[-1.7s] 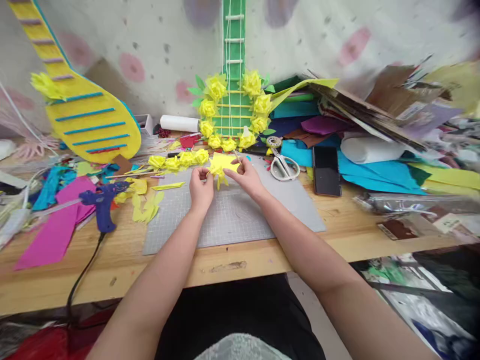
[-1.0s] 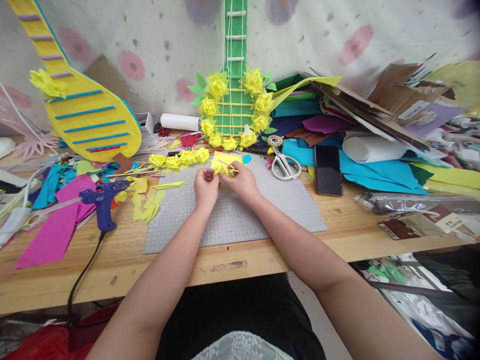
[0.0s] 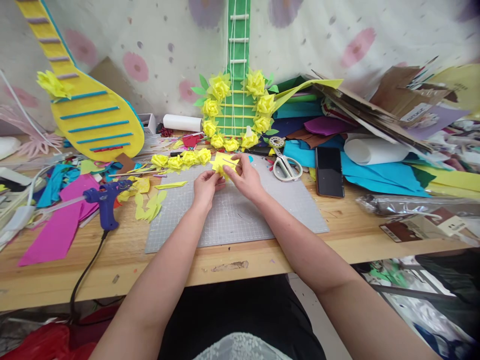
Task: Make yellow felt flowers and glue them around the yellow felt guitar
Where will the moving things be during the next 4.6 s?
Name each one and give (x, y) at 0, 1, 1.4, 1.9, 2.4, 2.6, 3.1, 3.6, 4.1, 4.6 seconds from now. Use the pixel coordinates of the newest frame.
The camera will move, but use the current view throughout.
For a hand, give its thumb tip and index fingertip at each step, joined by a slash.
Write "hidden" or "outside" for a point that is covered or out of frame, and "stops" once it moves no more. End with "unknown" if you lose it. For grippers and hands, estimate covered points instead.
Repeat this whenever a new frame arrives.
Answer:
thin wooden stick: (231, 163) hidden hidden hidden (236, 165) (236, 165) (225, 177) (220, 181) (223, 180) (223, 177)
left hand: (221, 171)/(219, 173) (220, 176)/(220, 171) (221, 174)/(221, 171) (218, 174)/(216, 171) (223, 171)/(220, 170) (222, 172)/(219, 171) (214, 169)/(209, 172) stops
right hand: (227, 166)/(231, 162) (231, 174)/(233, 178) (229, 175)/(229, 179) (222, 178)/(225, 173) (227, 170)/(229, 164) (227, 169)/(229, 167) (218, 178)/(227, 175) (217, 180)/(224, 187) (220, 177)/(225, 189) (221, 177)/(226, 181)

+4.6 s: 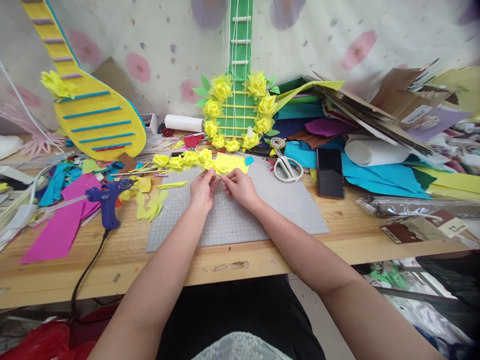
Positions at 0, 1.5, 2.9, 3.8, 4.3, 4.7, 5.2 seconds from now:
yellow felt flower: (218, 168) (214, 169) (214, 167) (215, 170) (218, 167) (217, 169) (206, 164)
left hand: (215, 168)/(211, 170) (210, 173)/(201, 172) (209, 168)/(206, 169) (212, 167)/(208, 169) (215, 170)/(210, 168) (212, 171)/(209, 171) (204, 168)/(199, 167)
right hand: (222, 177)/(227, 181) (223, 177)/(228, 183) (223, 181)/(226, 184) (222, 183)/(224, 188) (223, 180)/(227, 185) (222, 184)/(228, 185) (223, 188)/(227, 188)

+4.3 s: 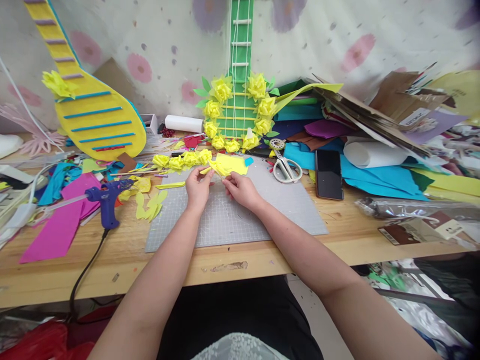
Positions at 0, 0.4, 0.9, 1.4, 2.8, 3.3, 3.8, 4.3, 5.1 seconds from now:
yellow felt flower: (218, 168) (217, 169) (206, 164) (216, 172) (230, 170) (229, 170) (229, 171) (229, 171) (222, 170)
thin wooden stick: (223, 178) (222, 179) (219, 181) hidden (239, 167) (239, 167) (239, 168) (239, 168) (228, 166)
left hand: (215, 170)/(210, 168) (212, 172)/(209, 172) (204, 169)/(199, 168) (211, 173)/(210, 170) (221, 183)/(226, 174) (221, 182)/(226, 175) (222, 184)/(226, 175) (223, 183)/(227, 176) (215, 178)/(217, 173)

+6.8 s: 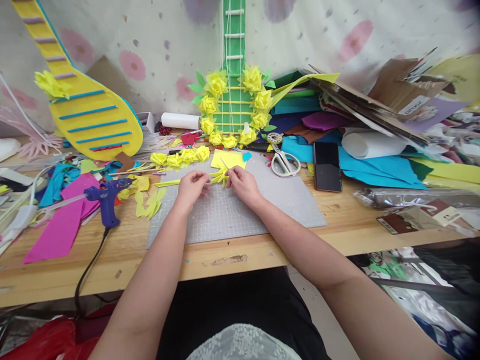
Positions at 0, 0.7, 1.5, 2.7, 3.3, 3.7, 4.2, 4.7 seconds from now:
yellow felt flower: (221, 175) (217, 176) (223, 175) (220, 169) (221, 170) (222, 165) (222, 163) (214, 160)
thin wooden stick: (226, 166) (227, 165) (228, 165) (235, 159) (237, 158) (236, 158) (238, 156) (223, 166)
left hand: (210, 175)/(209, 176) (213, 174)/(209, 178) (209, 182)/(211, 179) (214, 174)/(207, 172) (215, 175)/(215, 172) (218, 169)/(215, 171) (221, 170)/(219, 171) (209, 167)/(210, 166)
right hand: (228, 171)/(225, 178) (216, 180)/(218, 183) (220, 171)/(230, 173) (222, 168)/(230, 169) (223, 166)/(232, 168) (221, 169)/(230, 166) (222, 168)/(232, 164) (224, 168)/(227, 172)

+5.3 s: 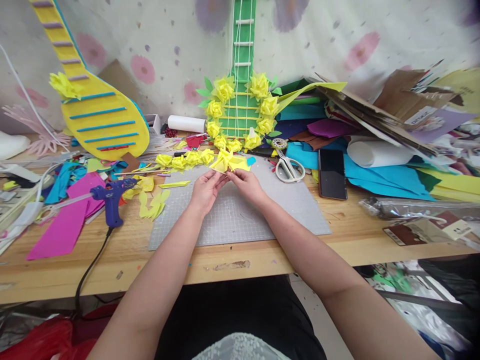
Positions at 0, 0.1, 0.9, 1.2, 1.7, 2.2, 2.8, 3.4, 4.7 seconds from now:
yellow felt flower: (223, 162) (223, 162) (212, 165) (209, 166) (213, 167) (215, 168) (215, 170) stops
thin wooden stick: (229, 171) (229, 171) (222, 179) (218, 181) (221, 179) (221, 180) (222, 178) (221, 180) (224, 182)
left hand: (223, 171)/(225, 171) (223, 172)/(224, 171) (214, 168)/(213, 171) (212, 167)/(211, 171) (214, 169)/(212, 170) (212, 167)/(211, 171) (213, 171)/(204, 168) (212, 173)/(210, 171) (215, 170)/(213, 170)
right hand: (226, 173)/(230, 182) (225, 174)/(228, 184) (222, 178)/(226, 185) (218, 182)/(223, 184) (221, 180)/(226, 185) (222, 179)/(224, 187) stops

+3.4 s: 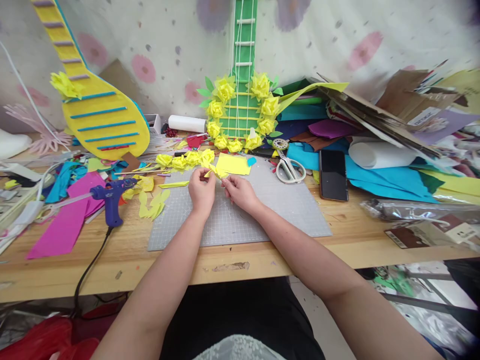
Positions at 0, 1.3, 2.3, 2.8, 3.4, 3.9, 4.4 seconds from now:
yellow felt flower: (216, 171) (218, 171) (214, 168) (213, 172) (215, 171) (216, 169) (208, 164)
left hand: (212, 173)/(210, 171) (215, 170)/(213, 170) (210, 167)/(208, 168) (208, 166)/(207, 171) (210, 169)/(209, 169) (214, 171)/(209, 170) (205, 167)/(201, 168)

